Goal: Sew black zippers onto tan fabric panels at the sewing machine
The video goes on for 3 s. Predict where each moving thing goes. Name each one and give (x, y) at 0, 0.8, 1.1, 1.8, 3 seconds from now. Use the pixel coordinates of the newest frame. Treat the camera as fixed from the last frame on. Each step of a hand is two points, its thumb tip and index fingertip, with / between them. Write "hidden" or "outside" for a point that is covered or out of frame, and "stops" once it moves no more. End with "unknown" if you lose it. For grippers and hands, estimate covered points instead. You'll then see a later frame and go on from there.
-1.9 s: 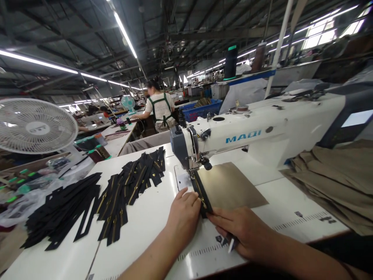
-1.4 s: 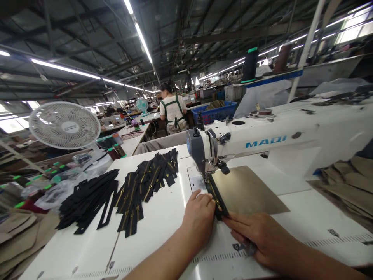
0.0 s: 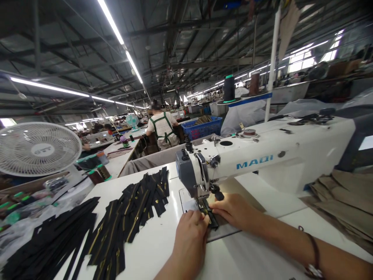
black zipper with gold teeth: (209, 212) (212, 212) (210, 210) (208, 210) (204, 205)
metal thread snips: hidden hidden hidden (227, 238) (215, 219)
left hand: (206, 227)/(212, 224) (209, 223)/(213, 221) (207, 222)/(213, 221) (207, 226)/(213, 228) (204, 221)/(209, 217)
right hand: (214, 208)/(216, 215) (207, 197)/(209, 201) (219, 213)/(220, 211) (231, 230)/(221, 233) (214, 213)/(212, 219)

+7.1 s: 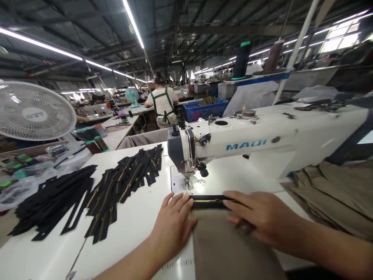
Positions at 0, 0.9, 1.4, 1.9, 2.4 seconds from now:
tan fabric panel: (230, 247) (219, 221) (218, 219) (219, 225) (215, 170)
black zipper with gold teeth: (209, 201) (198, 192) (196, 191) (195, 187) (220, 179)
metal thread snips: (241, 224) (207, 189) (204, 190) (200, 186) (210, 192)
left hand: (194, 219)/(197, 203) (192, 195)/(188, 197) (191, 193)/(192, 195) (187, 191)/(187, 192) (226, 202)/(226, 198)
right hand: (239, 213)/(229, 206) (214, 193)/(212, 196) (205, 193)/(206, 195) (204, 189)/(208, 192) (215, 188)/(211, 191)

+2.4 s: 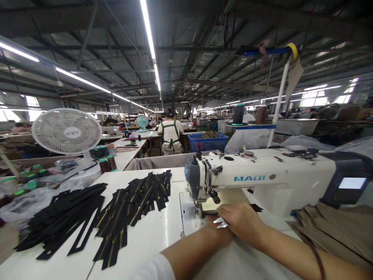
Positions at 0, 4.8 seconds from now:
left hand: (237, 237)/(237, 232) (219, 238)/(205, 216)

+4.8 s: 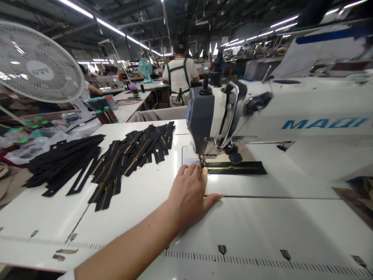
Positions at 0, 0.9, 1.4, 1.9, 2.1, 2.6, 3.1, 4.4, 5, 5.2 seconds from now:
tan fabric panel: (233, 156) (238, 151) (243, 153) (244, 151) (243, 152) (246, 152) (233, 154) (253, 192) (260, 194) (262, 189)
black zipper with gold teeth: (234, 168) (229, 163) (231, 165) (232, 166) (230, 165) (231, 163) (216, 164) (213, 199) (211, 190) (213, 185)
metal thread snips: hidden hidden hidden hidden hidden hidden hidden (216, 180) (226, 243) (224, 215)
left hand: (223, 196)/(207, 171) (212, 194)/(206, 174) (212, 193)/(209, 173) (211, 191)/(210, 174) (213, 192)/(209, 173) (213, 189)/(208, 172) (207, 183)/(206, 171) (200, 177)/(207, 172) (203, 214)/(216, 201) (200, 208)/(217, 204)

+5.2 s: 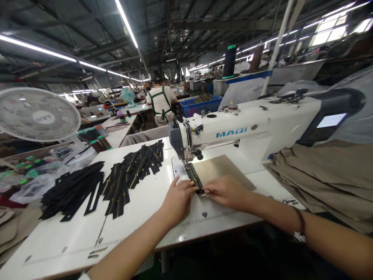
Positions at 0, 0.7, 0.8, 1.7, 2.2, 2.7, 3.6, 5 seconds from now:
tan fabric panel: (220, 173) (221, 168) (221, 176) (220, 171) (216, 164) (214, 162) (213, 159) (211, 156)
black zipper with gold teeth: (195, 178) (190, 175) (192, 179) (193, 180) (191, 175) (192, 174) (190, 168) (188, 167)
metal thread snips: (203, 194) (201, 187) (206, 200) (200, 188) hidden hidden (199, 182) (194, 174)
left hand: (189, 195)/(199, 190) (191, 185)/(194, 186) (194, 195)/(198, 195) (192, 192)/(196, 182) (189, 183)/(193, 175) (190, 183)/(191, 175) (189, 175)/(189, 177) (186, 169)/(185, 172)
right hand: (209, 193)/(204, 196) (200, 187)/(199, 192) (204, 196)/(200, 200) (200, 185)/(192, 179) (193, 168)/(193, 172) (193, 166)/(193, 169) (196, 174)/(191, 175) (197, 169)/(192, 171)

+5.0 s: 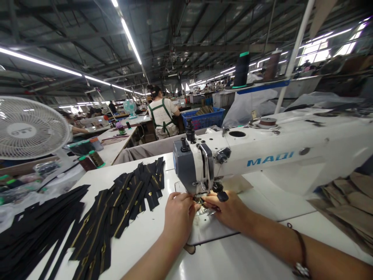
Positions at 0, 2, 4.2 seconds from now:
tan fabric panel: (232, 186) (255, 252) (242, 237)
black zipper with gold teeth: (200, 201) (221, 198) (216, 196)
left hand: (197, 206)/(197, 210) (213, 239)/(208, 216) (210, 231)/(204, 212)
right hand: (212, 205)/(205, 207) (206, 203)/(207, 206) (209, 199)/(214, 200)

